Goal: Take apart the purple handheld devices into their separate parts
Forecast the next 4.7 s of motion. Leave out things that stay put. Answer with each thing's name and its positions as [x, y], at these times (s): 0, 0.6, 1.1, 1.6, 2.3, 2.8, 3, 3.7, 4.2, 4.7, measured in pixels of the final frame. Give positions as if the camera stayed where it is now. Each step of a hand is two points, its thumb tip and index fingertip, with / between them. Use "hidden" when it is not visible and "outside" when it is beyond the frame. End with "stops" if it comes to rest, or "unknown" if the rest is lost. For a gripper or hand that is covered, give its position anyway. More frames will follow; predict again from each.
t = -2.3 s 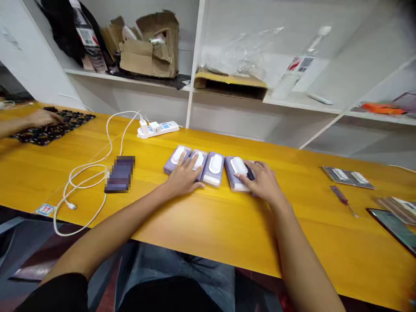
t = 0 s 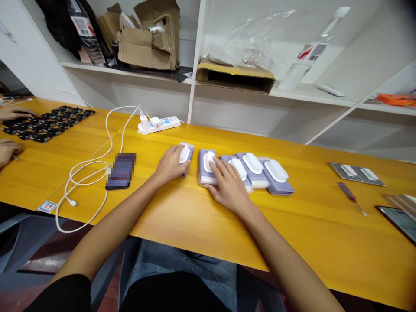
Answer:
purple handheld device with white brush: [185, 159] [185, 158] [182, 166] [189, 165] [189, 165] [190, 166] [192, 164] [188, 157] [182, 153] [179, 152]
purple handheld device with white brush: [208, 166] [208, 164] [209, 165] [209, 165] [209, 165] [209, 165] [209, 165] [205, 163] [196, 161] [194, 159]
purple handheld device body: [235, 174] [235, 174] [235, 174] [235, 174] [235, 174] [235, 174] [235, 174] [225, 172] [216, 171] [213, 170]
purple handheld device with white brush: [254, 170] [254, 170] [254, 170] [254, 170] [254, 170] [254, 170] [254, 170] [243, 168] [235, 168] [232, 166]
purple handheld device with white brush: [277, 176] [277, 176] [277, 176] [273, 173] [280, 176] [278, 170] [273, 169] [261, 167] [250, 167] [249, 167]
white oval brush attachment: [238, 168] [238, 168] [238, 168] [238, 168] [238, 168] [238, 168] [238, 168] [226, 167] [216, 166] [214, 163]
translucent plastic cap: [242, 189] [242, 189] [242, 189] [242, 189] [242, 189] [242, 189] [242, 189] [225, 187] [214, 185] [210, 183]
left hand: [187, 161]/[185, 147] [184, 164]/[181, 147] [177, 158]/[185, 161] [182, 160]/[194, 161] [183, 160]/[194, 161] [199, 162]/[198, 151] [205, 179]/[198, 149] [200, 181]/[191, 145] [193, 162]/[183, 143] [184, 145]/[180, 139]
right hand: [206, 184]/[207, 161] [206, 181]/[207, 161] [215, 177]/[215, 157] [266, 170]/[275, 168] [288, 169]/[288, 172] [274, 168]/[285, 162] [270, 168]/[279, 159] [256, 163]/[262, 156] [241, 165]/[249, 153] [254, 157]/[249, 154]

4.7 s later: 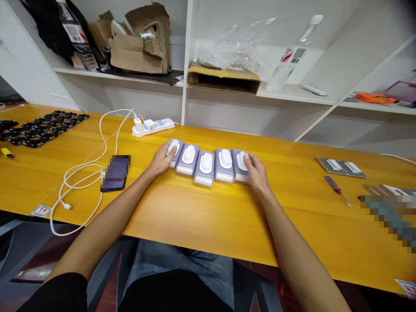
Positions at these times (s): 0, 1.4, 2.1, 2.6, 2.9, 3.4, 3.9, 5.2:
purple handheld device with white brush: [173, 153] [174, 151] [172, 150] [176, 144] [178, 139] stops
purple handheld device with white brush: [188, 159] [188, 159] [189, 159] [191, 153] [193, 146] stops
purple handheld device body: [205, 168] [204, 168] [204, 167] [206, 160] [207, 152] [208, 151] [206, 150] [198, 174]
purple handheld device with white brush: [224, 165] [224, 164] [223, 164] [224, 157] [223, 149] stops
purple handheld device with white brush: [241, 165] [240, 161] [240, 160] [239, 154] [239, 147] stops
white oval brush attachment: [206, 162] [206, 162] [206, 162] [208, 155] [209, 147] [209, 146] [206, 147] [197, 171]
translucent plastic cap: [203, 181] [204, 181] [204, 181] [206, 172] [208, 163] [207, 161] hidden hidden
left hand: [177, 145]/[174, 140] [180, 150]/[173, 139] [196, 180]/[193, 151] [198, 170]/[195, 146] [200, 162]/[197, 139] [201, 162]/[200, 142] [194, 166]/[186, 175] [201, 190]/[201, 160]
right hand: [244, 155]/[241, 152] [232, 161]/[241, 151] [215, 178]/[222, 154] [216, 168]/[222, 148] [216, 159]/[222, 142] [213, 161]/[214, 145] [198, 160]/[203, 143] [197, 187]/[196, 164]

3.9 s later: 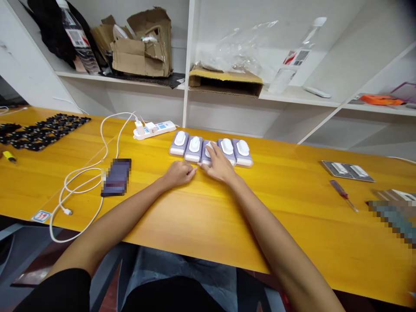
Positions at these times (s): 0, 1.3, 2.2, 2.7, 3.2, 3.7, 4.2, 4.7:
purple handheld device body: [209, 153] [201, 180] [203, 169] [202, 181] [206, 184] [209, 185] [210, 184] [208, 181]
white oval brush attachment: [209, 150] [199, 175] [210, 177] [206, 177] [216, 192] hidden hidden hidden
translucent plastic cap: hidden hidden [214, 160] [213, 161] [221, 167] [225, 169] [224, 170] [222, 176]
left hand: [196, 170]/[188, 178] [203, 194]/[203, 164] [208, 180]/[203, 164] [201, 164]/[217, 175] [209, 170]/[217, 171] [205, 170]/[203, 172] [215, 185]/[211, 181] [203, 194]/[204, 169]
right hand: [200, 164]/[205, 146] [199, 191]/[198, 167] [232, 159]/[221, 170] [224, 164]/[217, 163] [224, 164]/[216, 167] [225, 173]/[221, 164] [221, 170]/[222, 163] [216, 180]/[216, 160]

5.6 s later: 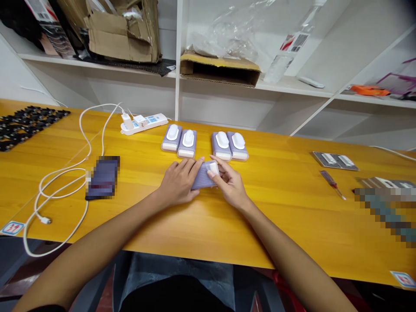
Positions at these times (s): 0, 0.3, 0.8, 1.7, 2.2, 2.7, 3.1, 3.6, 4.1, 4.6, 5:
purple handheld device body: [200, 176] [199, 177] [194, 170] [178, 163] [179, 165] [179, 166] [179, 166] [181, 166] [184, 170] [200, 172] [197, 173]
white oval brush attachment: hidden hidden [213, 175] [206, 178] [216, 167] [207, 172] [208, 178] [214, 171] [217, 171] [216, 170] [214, 168]
translucent plastic cap: [213, 172] [211, 175] [232, 166] hidden hidden hidden hidden hidden hidden hidden hidden
white end cap: hidden hidden [205, 163] [184, 142] [185, 143] [186, 143] [186, 143] [187, 144] [195, 148] [215, 168] [211, 172]
left hand: [196, 186]/[202, 159] [194, 190]/[201, 164] [196, 185]/[196, 157] [174, 146]/[191, 150] [176, 147]/[193, 152] [177, 148]/[194, 153] [177, 148]/[194, 152] [177, 149]/[194, 153] [185, 154]/[198, 161] [209, 188]/[208, 154] [199, 180]/[207, 154]
right hand: [209, 173]/[206, 157] [208, 174]/[204, 163] [228, 162]/[224, 159] [205, 183]/[204, 175] [218, 164]/[217, 175] [210, 177]/[206, 172] [218, 171]/[213, 164] [214, 178]/[208, 168] [213, 173]/[208, 164] [216, 181]/[218, 155] [209, 180]/[211, 159]

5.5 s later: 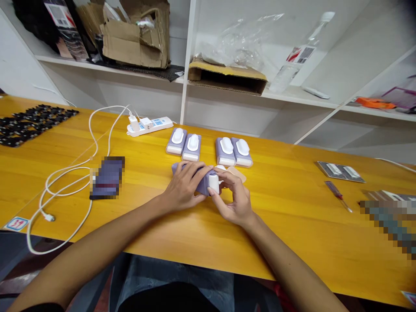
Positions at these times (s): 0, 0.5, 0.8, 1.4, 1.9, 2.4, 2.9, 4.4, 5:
purple handheld device body: [195, 179] [195, 178] [194, 179] [195, 179] [194, 178] [193, 176] [194, 176] [189, 166] [189, 166]
white end cap: [213, 184] [214, 183] [214, 183] [215, 182] [215, 181] [219, 180] [231, 173] [210, 180] [210, 181]
left hand: [208, 190]/[214, 167] [209, 188]/[213, 169] [209, 188]/[213, 169] [210, 190]/[214, 168] [207, 188]/[212, 168] [203, 187]/[211, 165] [202, 185]/[208, 162] [199, 174]/[196, 151] [200, 175]/[197, 151]
right hand: [211, 190]/[216, 174] [207, 189]/[214, 178] [209, 188]/[215, 176] [214, 186]/[214, 174] [212, 187]/[213, 172] [215, 186]/[220, 172] [226, 178]/[233, 169] [214, 183]/[210, 176] [213, 184]/[212, 182]

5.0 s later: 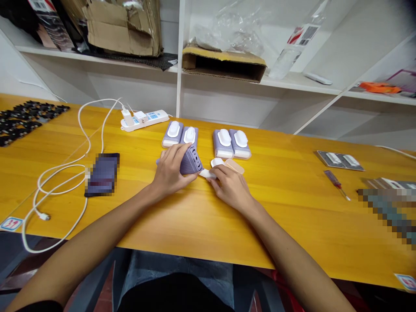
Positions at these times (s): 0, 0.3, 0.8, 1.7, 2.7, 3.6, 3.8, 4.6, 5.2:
purple handheld device body: [185, 160] [185, 161] [188, 166] [191, 169] [206, 162] [199, 171] [203, 174] [199, 172] [199, 171]
left hand: [196, 169]/[193, 144] [195, 170]/[193, 145] [197, 176]/[199, 150] [205, 180]/[206, 154] [209, 180]/[184, 136] [209, 189]/[193, 150] [207, 186]/[202, 153] [197, 179]/[208, 159] [198, 179]/[209, 160]
right hand: [210, 178]/[209, 176] [208, 179]/[207, 174] [205, 182]/[205, 165] [202, 181]/[203, 173] [228, 162]/[226, 163] [204, 179]/[200, 184] [203, 179]/[207, 187] [207, 177]/[211, 171] [205, 180]/[212, 174]

